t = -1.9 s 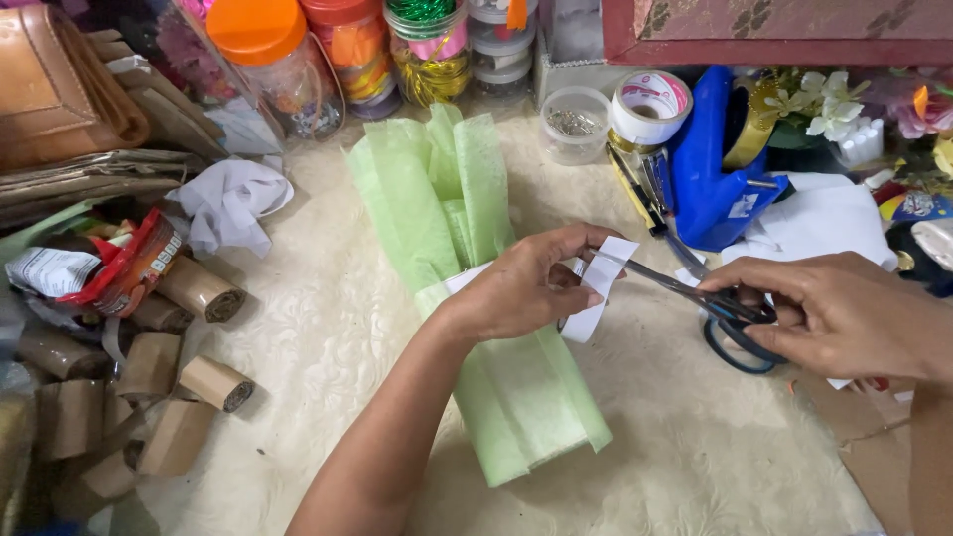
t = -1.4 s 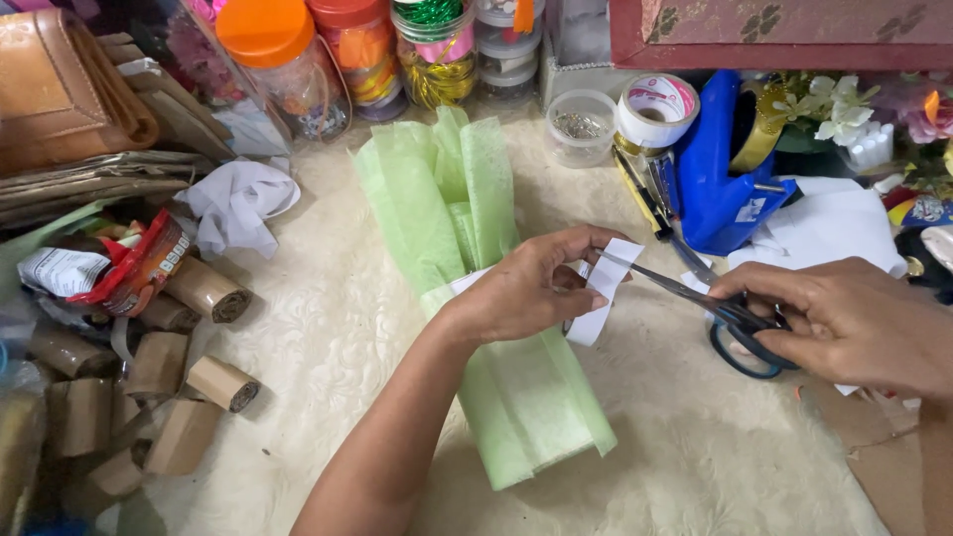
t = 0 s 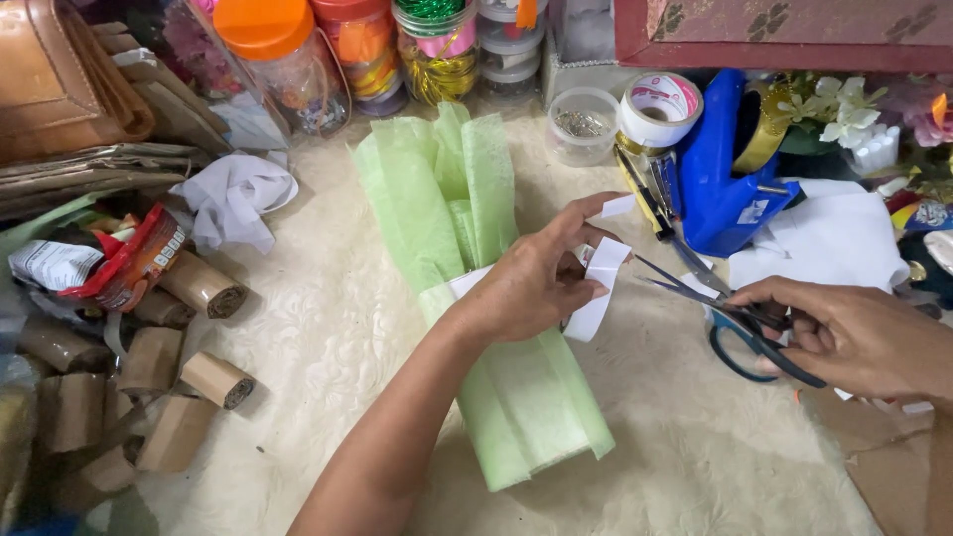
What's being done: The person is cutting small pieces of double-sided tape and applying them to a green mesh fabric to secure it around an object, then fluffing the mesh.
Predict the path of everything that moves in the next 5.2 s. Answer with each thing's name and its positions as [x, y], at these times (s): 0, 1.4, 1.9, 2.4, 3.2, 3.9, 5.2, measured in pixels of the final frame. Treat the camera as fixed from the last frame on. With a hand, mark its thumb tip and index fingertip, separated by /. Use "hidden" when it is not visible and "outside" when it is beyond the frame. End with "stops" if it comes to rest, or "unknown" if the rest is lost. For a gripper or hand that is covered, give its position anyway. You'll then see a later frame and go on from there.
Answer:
small black scissors: [718, 307] [704, 302] [709, 307] [743, 265] [666, 337] stops
thin roll of double-sided tape: [582, 277] [586, 286] [586, 285] [589, 271] [608, 357] stops
small piece of white tape: [618, 205] [629, 199] [628, 194] [611, 155] [623, 157] [433, 169] [472, 236]
small piece of white tape: hidden hidden hidden [606, 203] [633, 229] [540, 271] [495, 283]
left hand: [594, 287]/[620, 195] [606, 302]/[629, 186] [605, 302]/[628, 181] [599, 287]/[612, 157] [571, 282]/[621, 147] [480, 279]/[428, 174] [462, 306]/[467, 241]
right hand: [774, 344]/[731, 309] [770, 336]/[716, 302] [773, 341]/[720, 309] [753, 311]/[760, 267] [685, 233]/[671, 203] [564, 263]/[565, 266] [502, 299]/[544, 275]

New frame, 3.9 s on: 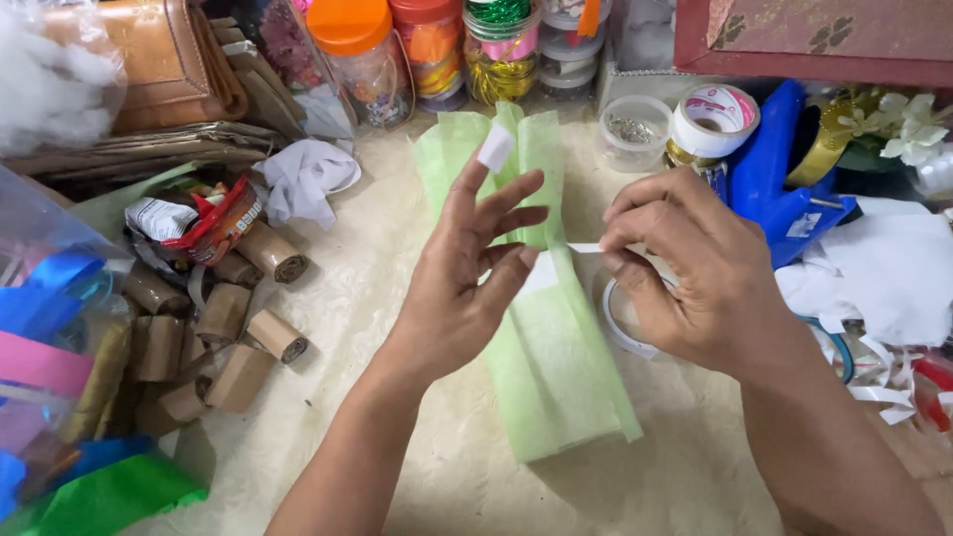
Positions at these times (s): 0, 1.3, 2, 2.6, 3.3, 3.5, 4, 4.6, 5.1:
small piece of white tape: [496, 147] [523, 216] [552, 246] [550, 222] [571, 226] [570, 223] [575, 224] [583, 226] [588, 226]
small piece of white tape: [585, 247] [538, 264] [551, 268] [555, 269] [559, 278] [558, 275] [562, 276] [566, 280] hidden
left hand: [528, 251]/[490, 152] [507, 281]/[517, 220] [525, 284]/[548, 246] [538, 273]/[547, 226] [545, 266]/[566, 227] [545, 266]/[563, 224] [549, 264]/[564, 223] [558, 270]/[572, 230] [561, 278]/[570, 236]
right hand: [608, 242]/[609, 243] [543, 282]/[585, 264] [583, 272]/[577, 283] [586, 271]/[578, 279] [583, 266]/[576, 272] [591, 265]/[584, 273] [592, 267]/[587, 278] [583, 266]/[588, 275] [578, 268]/[592, 277]

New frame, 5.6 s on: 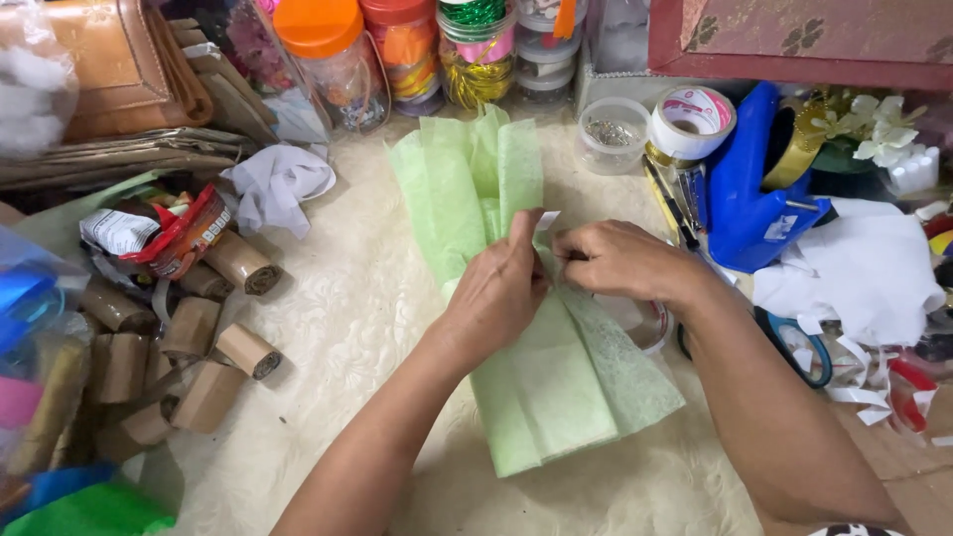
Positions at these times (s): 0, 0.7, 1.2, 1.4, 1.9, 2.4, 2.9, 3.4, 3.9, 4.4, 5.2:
small piece of white tape: [546, 220] [548, 217] [550, 230] [554, 226] [582, 234] [566, 216] [551, 209] [589, 293] [629, 380] stops
left hand: [544, 287]/[543, 225] [530, 277]/[541, 216] [533, 285]/[546, 235] [537, 288]/[546, 237] [529, 279]/[561, 247] [531, 291]/[556, 221] [532, 279]/[549, 209] [611, 436]/[610, 368] [628, 453]/[620, 370] [624, 453]/[615, 372] [619, 450]/[615, 374]
right hand: [569, 271]/[567, 281] [557, 269]/[559, 275] [561, 270]/[559, 279] [558, 269]/[558, 277] [560, 270]/[570, 278] [557, 273]/[562, 279] [560, 271]/[557, 268] [552, 266]/[542, 261] [555, 285]/[558, 284] [548, 283]/[554, 283] [564, 286]/[554, 288]

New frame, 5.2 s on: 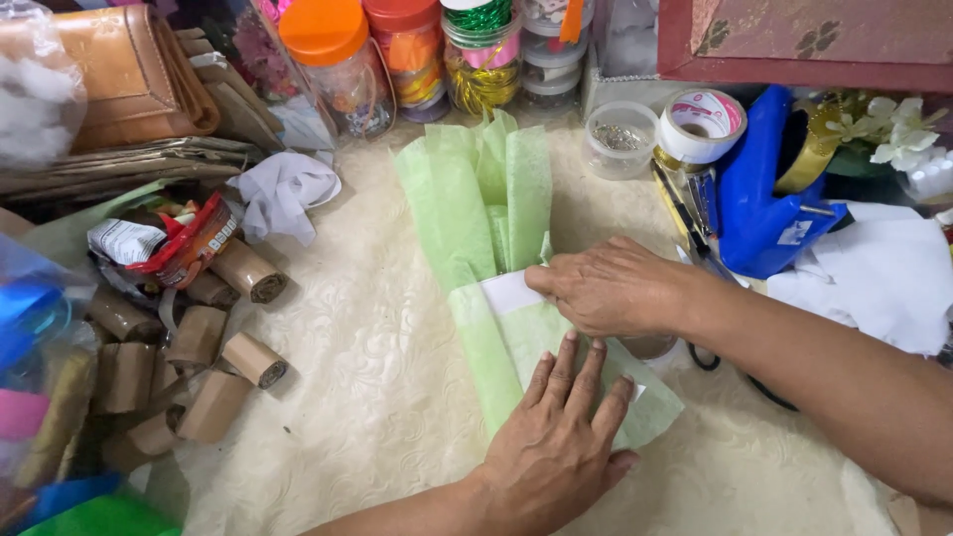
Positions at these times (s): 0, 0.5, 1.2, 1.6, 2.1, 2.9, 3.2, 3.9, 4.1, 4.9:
small piece of white tape: [637, 392] [637, 393] [637, 395] [636, 396] [636, 396] hidden hidden hidden hidden [658, 384]
left hand: [632, 459]/[627, 382] [633, 460]/[626, 381] [632, 458]/[624, 383] [632, 459]/[624, 383] [632, 460]/[624, 382] [633, 459]/[624, 383] [635, 458]/[623, 381] [632, 460]/[622, 384] [632, 461]/[624, 383] [633, 461]/[652, 368]
right hand: [573, 291]/[564, 294] [562, 293]/[568, 288] [558, 293]/[567, 291] [580, 311]/[569, 293] [570, 294]/[561, 289] [577, 307]/[568, 291] [576, 312]/[566, 293] [575, 299]/[563, 295] [579, 284]/[570, 280] [627, 304]/[581, 257]

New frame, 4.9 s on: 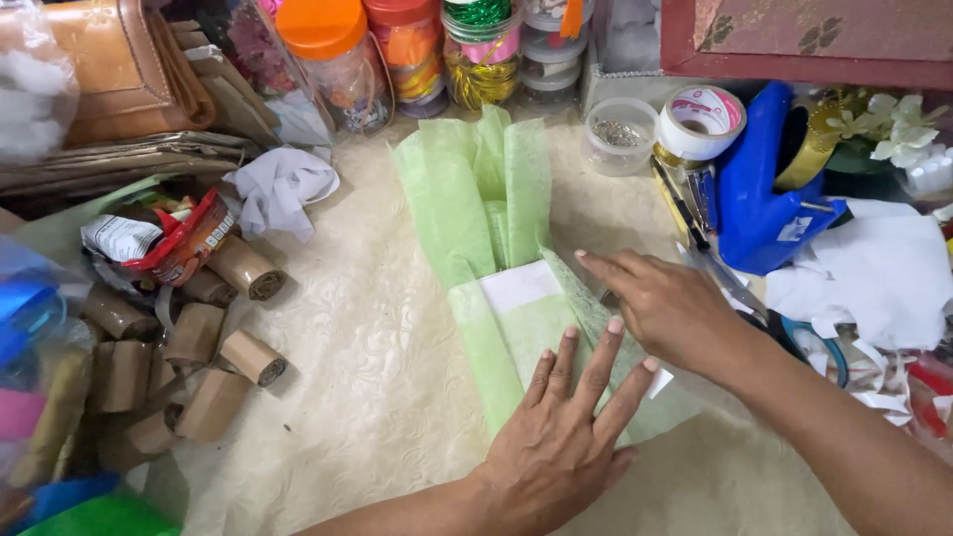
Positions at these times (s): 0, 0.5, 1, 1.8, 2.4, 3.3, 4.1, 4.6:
small piece of white tape: [658, 381] [664, 384] [667, 386] [675, 402] [422, 198] [483, 271] [507, 263] [492, 281]
left hand: [634, 458]/[652, 365] [634, 458]/[660, 366] [633, 448]/[660, 367] [674, 489]/[671, 384] [483, 278]/[422, 188] [472, 286]/[489, 260] [505, 304]/[459, 310] [451, 303]/[447, 324]
right hand: [627, 302]/[581, 254] [585, 344]/[555, 277] [600, 333]/[539, 289] [564, 448]/[561, 359] [584, 309]/[546, 275] [510, 264]/[508, 268] [527, 274]/[533, 270] [511, 282]/[510, 283]

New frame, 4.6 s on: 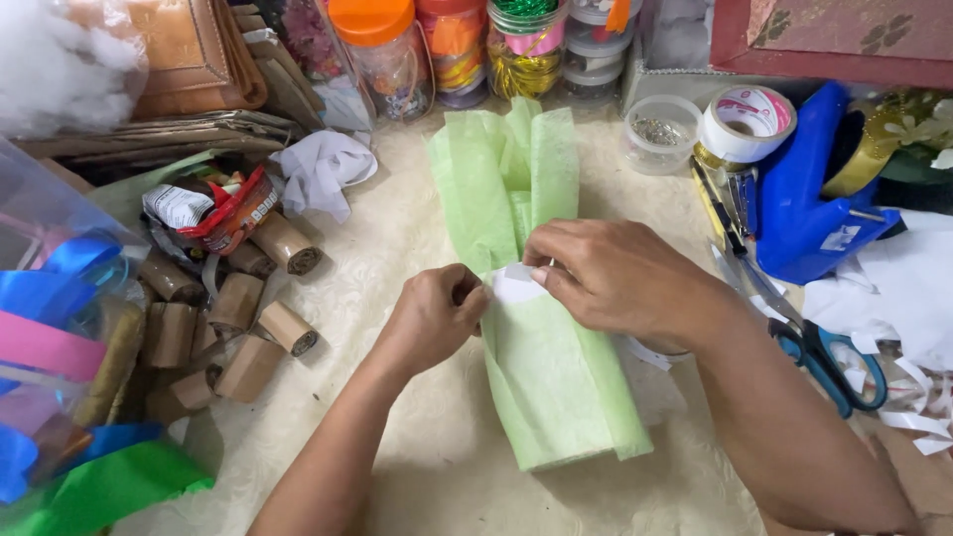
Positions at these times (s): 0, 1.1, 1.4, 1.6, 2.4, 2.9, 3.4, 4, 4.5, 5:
small piece of white tape: [520, 272] [507, 285] [506, 293] [503, 296] [499, 294] [496, 297] [494, 299] [495, 294] hidden hidden
right hand: [539, 275]/[538, 276] [525, 280]/[529, 285] [518, 287]/[524, 289] [516, 291]/[520, 295] [513, 289]/[515, 290] [514, 288]/[514, 291] [513, 293]/[510, 291] [513, 298]/[514, 275] [489, 360]/[493, 305] [500, 364]/[497, 301]

